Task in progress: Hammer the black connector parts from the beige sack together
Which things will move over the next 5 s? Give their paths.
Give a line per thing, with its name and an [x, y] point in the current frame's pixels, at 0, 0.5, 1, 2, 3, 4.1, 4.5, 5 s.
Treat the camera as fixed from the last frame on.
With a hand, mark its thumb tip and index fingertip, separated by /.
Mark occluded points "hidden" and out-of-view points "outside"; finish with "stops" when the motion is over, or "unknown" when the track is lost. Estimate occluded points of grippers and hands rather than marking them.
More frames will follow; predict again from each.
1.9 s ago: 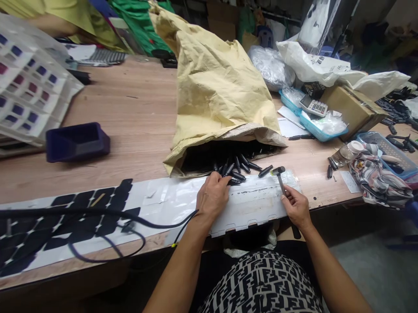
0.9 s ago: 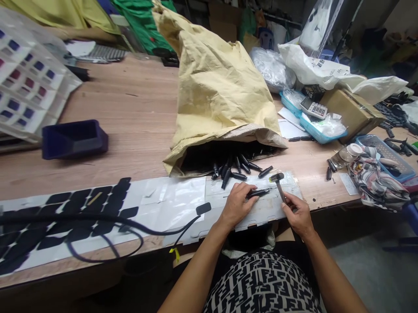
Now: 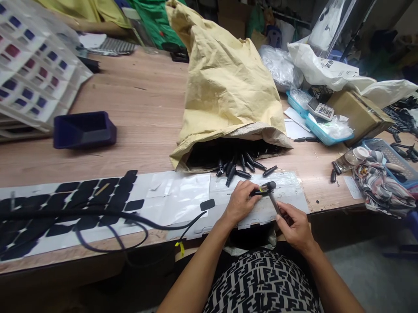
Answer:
small hammer with yellow tip: [277, 209] [289, 194] [287, 194] [285, 198] [275, 203] [275, 201] [278, 200] [283, 210]
black connector part: [231, 176] [231, 176] [231, 176] [257, 190] [256, 190] hidden hidden hidden
black connector part: [243, 174] [243, 174] [243, 174] [243, 174] [243, 174] [245, 176] [258, 190] [259, 193]
left hand: [260, 194]/[261, 191] [260, 197]/[264, 192] [257, 222]/[259, 212] [255, 191]/[256, 188] [255, 191]/[258, 188] [243, 177]/[246, 172] [257, 192]/[258, 189] [260, 196]/[261, 190]
right hand: [278, 215]/[273, 203] [287, 196]/[285, 187] [285, 196]/[283, 187] [284, 202]/[282, 191] [276, 208]/[271, 197] [275, 206]/[272, 195] [277, 205]/[275, 193] [283, 216]/[278, 202]

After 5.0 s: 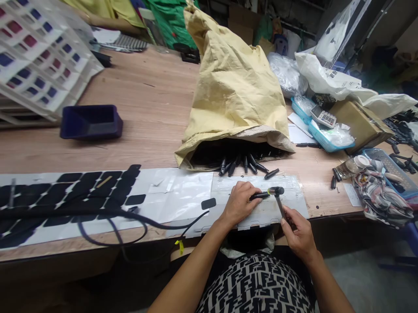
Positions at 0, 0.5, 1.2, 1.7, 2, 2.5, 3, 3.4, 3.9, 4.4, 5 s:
small hammer with yellow tip: [283, 214] [274, 217] [291, 199] [291, 200] [290, 200] [287, 204] [278, 210] [274, 210] [285, 200] stops
black connector part: [272, 174] [272, 174] [272, 174] [271, 175] [270, 181] [261, 191] [258, 192] [259, 191] [264, 233] hidden hidden
black connector part: hidden hidden hidden hidden hidden [223, 167] [223, 167] [223, 167] [223, 167] [222, 165] [259, 193]
left hand: [260, 198]/[262, 193] [260, 198]/[262, 194] [255, 237]/[263, 231] [270, 179]/[269, 174] [266, 184]/[266, 181] [258, 194]/[260, 189] [257, 194]/[261, 190] [257, 194]/[261, 190] [261, 235]/[264, 231] [227, 163]/[221, 160] [259, 195]/[259, 191]
right hand: [283, 220]/[279, 206] [276, 222]/[270, 210] [288, 202]/[287, 192] [289, 202]/[287, 192] [288, 203]/[287, 193] [286, 208]/[284, 197] [280, 214]/[274, 202] [276, 213]/[270, 202] [284, 203]/[282, 192] stops

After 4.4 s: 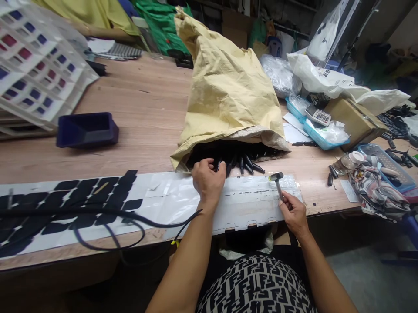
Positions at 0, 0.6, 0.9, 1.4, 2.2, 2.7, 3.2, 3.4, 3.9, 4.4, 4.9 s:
small hammer with yellow tip: [282, 198] [282, 198] [281, 204] [276, 207] [285, 197] [282, 197] [282, 197] [282, 197] [282, 198] [278, 208] [272, 211]
black connector part: [218, 166] [255, 193] [256, 193] [254, 193] [256, 197] hidden hidden hidden hidden hidden hidden
black connector part: [229, 169] [229, 169] [229, 169] [229, 169] [229, 169] [229, 169] [228, 169] [232, 173] [257, 194] stops
left hand: [223, 164]/[217, 162] [256, 194]/[256, 190] [256, 195]/[256, 191] [255, 195]/[257, 191] [258, 201]/[259, 197] [257, 214]/[257, 205] [230, 172]/[228, 170] [234, 176]/[232, 174] [256, 197]/[255, 193] stops
right hand: [281, 201]/[280, 191] [281, 202]/[280, 191] [281, 207]/[278, 196] [278, 212]/[273, 201] [283, 199]/[281, 189] [282, 200]/[280, 190] [282, 200]/[280, 189] [282, 201]/[279, 190] [282, 202]/[280, 191] [279, 214]/[274, 201] [274, 216]/[268, 204]

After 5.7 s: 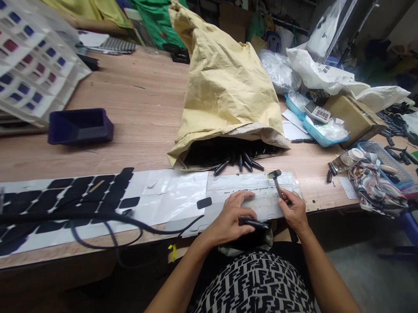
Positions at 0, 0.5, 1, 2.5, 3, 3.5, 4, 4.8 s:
small hammer with yellow tip: [281, 196] [282, 196] [281, 195] [278, 200] [282, 196] [282, 196] [281, 196] [276, 204]
black connector part: [221, 168] [224, 166] [235, 181] [257, 193] hidden hidden hidden hidden
black connector part: hidden hidden [235, 163] [235, 163] [235, 163] [236, 166] [235, 171] [255, 190]
left hand: [253, 225]/[256, 220] [234, 180]/[231, 172] [239, 183]/[237, 180] [257, 196]/[257, 191] [256, 245]/[262, 238] [235, 165]/[234, 170] [238, 176]/[235, 177] [255, 193]/[255, 189]
right hand: [281, 199]/[279, 188] [281, 199]/[279, 188] [281, 199]/[278, 188] [279, 205]/[275, 194] [282, 199]/[279, 189] [282, 200]/[279, 189] [282, 200]/[279, 190] [278, 209]/[273, 197]

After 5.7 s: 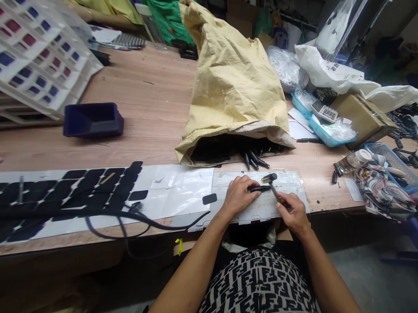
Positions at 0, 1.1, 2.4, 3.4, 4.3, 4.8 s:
black connector part: [247, 161] [247, 161] [258, 190] [264, 227] hidden hidden
black connector part: [253, 163] [253, 163] [253, 163] [253, 163] [249, 169] [267, 187]
left hand: [259, 191]/[260, 187] [250, 160]/[246, 164] [259, 193]/[260, 188] [264, 230]/[266, 225] [245, 176]/[243, 176] [260, 190]/[262, 185]

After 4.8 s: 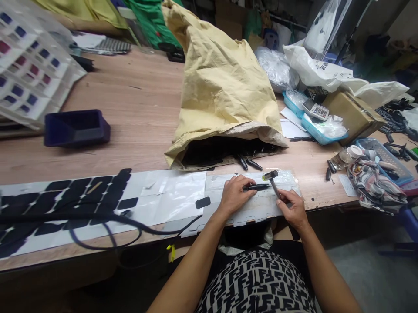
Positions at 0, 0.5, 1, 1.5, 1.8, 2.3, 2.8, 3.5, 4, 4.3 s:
small hammer with yellow tip: [278, 195] [278, 201] [271, 201] [282, 192] [281, 193] [280, 193] [280, 193] [281, 193] [280, 198] [277, 202]
black connector part: [257, 187] [255, 189] [252, 188] [257, 191] [250, 223] hidden hidden hidden hidden hidden
black connector part: [243, 163] [243, 163] [243, 163] [243, 163] [243, 163] [244, 166] [243, 174] [256, 191] stops
left hand: [254, 190]/[256, 185] [253, 191]/[256, 186] [254, 190]/[256, 187] [255, 195]/[257, 191] [254, 232]/[258, 226] [238, 169]/[249, 162] [244, 176]/[248, 176] [257, 194]/[259, 183] [253, 194]/[253, 190] [253, 194]/[254, 190]
right hand: [279, 200]/[275, 190] [279, 205]/[274, 194] [274, 205]/[268, 195] [281, 195]/[278, 186] [281, 196]/[277, 187] [280, 198]/[276, 188] [280, 198]/[276, 188] [281, 198]/[277, 188] [282, 203]/[277, 193] [280, 208]/[274, 197]

